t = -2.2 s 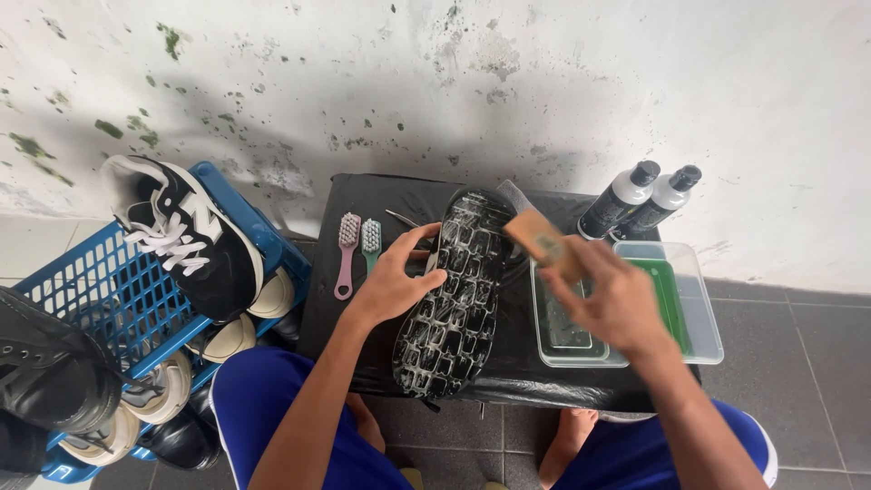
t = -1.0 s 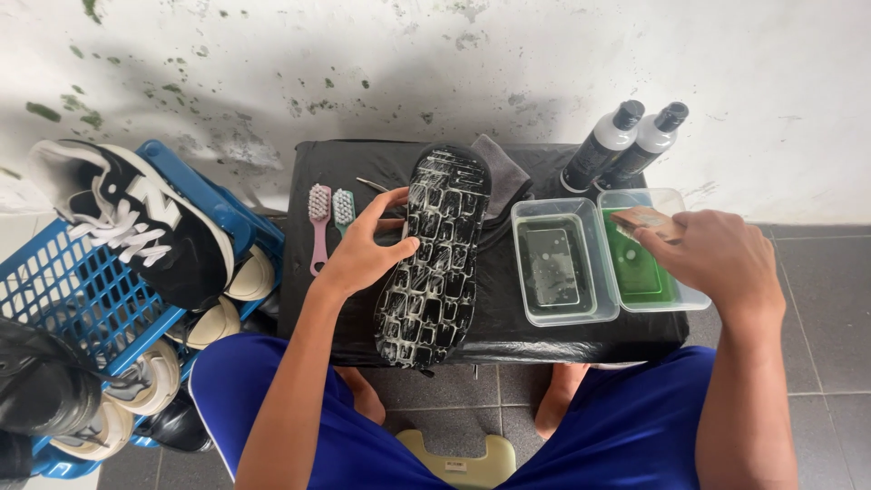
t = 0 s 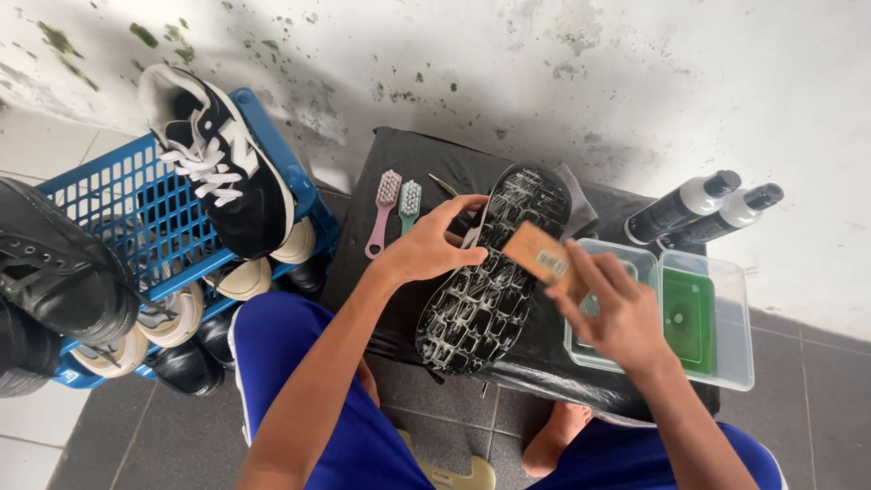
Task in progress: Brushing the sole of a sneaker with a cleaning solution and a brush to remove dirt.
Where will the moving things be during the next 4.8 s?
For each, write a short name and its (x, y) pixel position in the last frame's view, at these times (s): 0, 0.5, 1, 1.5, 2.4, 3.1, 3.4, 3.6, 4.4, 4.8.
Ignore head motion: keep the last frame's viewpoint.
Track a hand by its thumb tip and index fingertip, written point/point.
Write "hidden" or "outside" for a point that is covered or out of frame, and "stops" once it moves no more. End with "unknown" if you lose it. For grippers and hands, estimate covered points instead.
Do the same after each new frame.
wooden scrub brush: (547, 261) (582, 228) (535, 251) (572, 205) (575, 195) (570, 218) (564, 210) (572, 198) (575, 194) (574, 210)
right hand: (549, 290)/(566, 247) (573, 256)/(598, 219) (533, 282)/(556, 239) (557, 233)/(586, 198) (563, 222)/(597, 186) (551, 247)/(582, 211) (546, 240)/(578, 203) (559, 224)/(593, 191) (558, 220)/(590, 186) (555, 237)/(587, 201)

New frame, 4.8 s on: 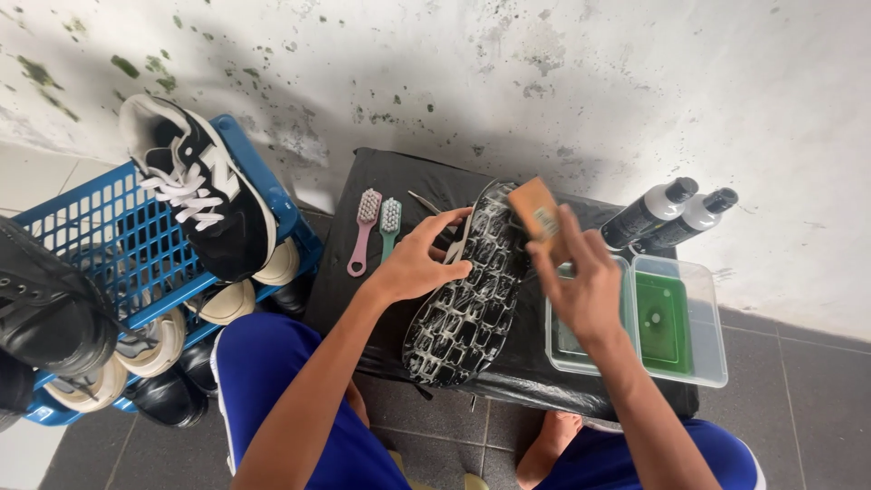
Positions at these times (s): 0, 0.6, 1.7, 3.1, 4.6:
wooden scrub brush: (542, 219) (545, 232) (567, 229) (544, 246) (555, 244)
right hand: (527, 246)/(554, 211) (532, 261)/(559, 225) (555, 257)/(580, 224) (538, 273)/(558, 234) (551, 274)/(573, 232)

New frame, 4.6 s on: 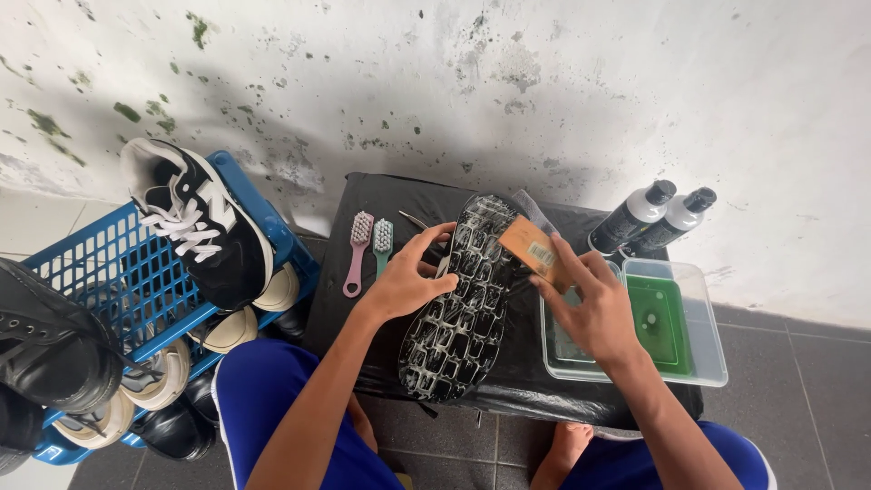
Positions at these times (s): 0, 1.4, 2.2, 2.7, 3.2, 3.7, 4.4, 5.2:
wooden scrub brush: (538, 253) (511, 279) (532, 258) (510, 281) (532, 260) (506, 290) (507, 283) (540, 253)
right hand: (536, 283)/(554, 241) (514, 310)/(519, 263) (535, 289)/(548, 243) (517, 312)/(520, 265) (534, 290)/(549, 247) (513, 317)/(512, 270) (511, 311)/(514, 266) (540, 281)/(554, 243)

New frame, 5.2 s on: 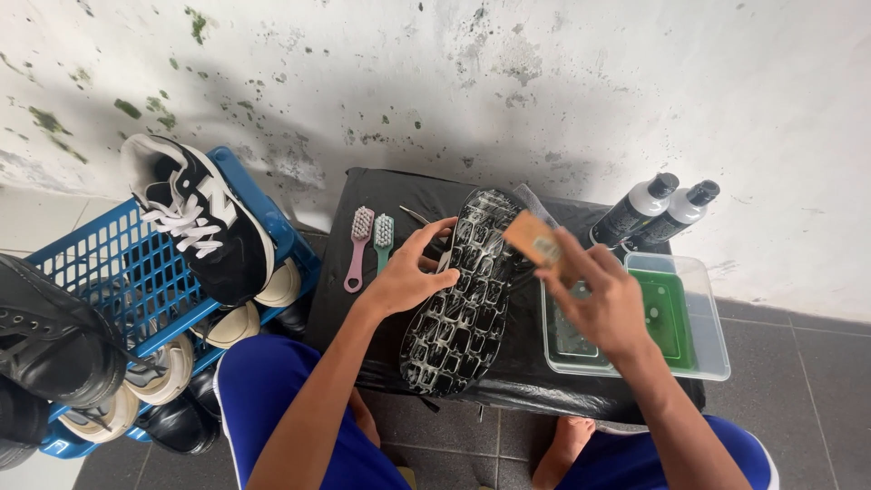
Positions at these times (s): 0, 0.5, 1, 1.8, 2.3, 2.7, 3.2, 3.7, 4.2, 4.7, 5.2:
wooden scrub brush: (542, 246) (525, 267) (549, 247) (540, 264) (538, 268) (538, 271) (538, 279) (533, 297) (536, 286) (522, 314) (531, 273)
right hand: (541, 274)/(556, 236) (530, 295)/(536, 251) (553, 277)/(566, 235) (549, 291)/(554, 253) (546, 297)/(548, 251) (548, 302)/(548, 256) (546, 307)/(546, 272) (545, 327)/(539, 284) (549, 320)/(543, 276) (536, 342)/(524, 295) (542, 305)/(543, 265)

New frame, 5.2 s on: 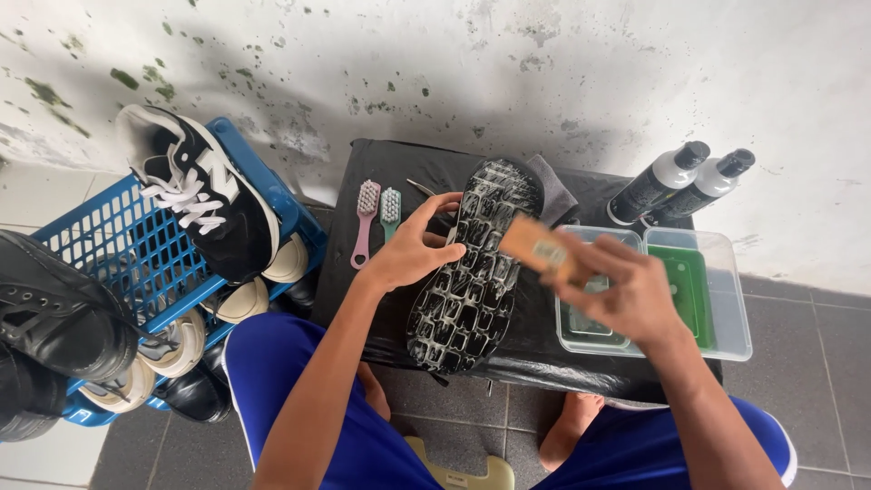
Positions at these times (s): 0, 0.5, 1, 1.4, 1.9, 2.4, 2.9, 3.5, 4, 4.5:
wooden scrub brush: (544, 250) (531, 261) (509, 279) (522, 259) (525, 259) (529, 254) (516, 255) (507, 266) (538, 225) (518, 244)
left hand: (463, 249)/(462, 195) (468, 251)/(466, 198) (466, 253)/(465, 199) (471, 251)/(466, 199) (475, 253)/(470, 201) (464, 234)/(464, 204) (464, 231)/(465, 198) (469, 231)/(471, 198) (466, 235)/(472, 197) (460, 228)/(468, 194)
right hand: (555, 285)/(557, 242) (537, 295)/(540, 249) (522, 307)/(518, 262) (530, 290)/(533, 245) (533, 290)/(532, 248) (537, 282)/(545, 235) (521, 281)/(528, 240) (517, 294)/(519, 247) (535, 253)/(557, 212) (518, 274)/(536, 230)

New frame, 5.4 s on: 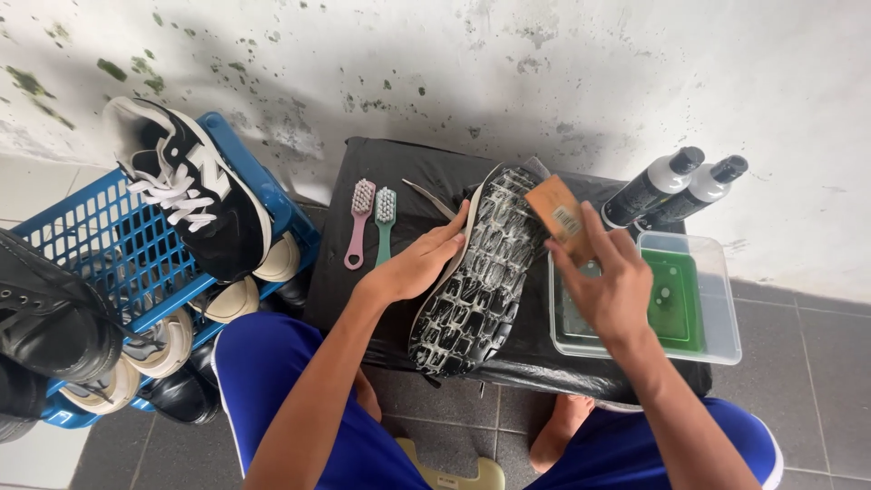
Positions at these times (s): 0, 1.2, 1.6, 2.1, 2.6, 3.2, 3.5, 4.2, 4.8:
wooden scrub brush: (563, 219) (572, 215) (575, 217) (528, 243) (543, 211) (541, 201) (550, 196) (540, 204) (524, 228)
right hand: (550, 246)/(582, 209) (563, 244)/(597, 206) (565, 246)/(593, 211) (526, 270)/(545, 229) (534, 238)/(563, 200) (529, 227)/(558, 192) (538, 222)/(566, 186) (526, 232)/(557, 196) (518, 257)/(536, 216)

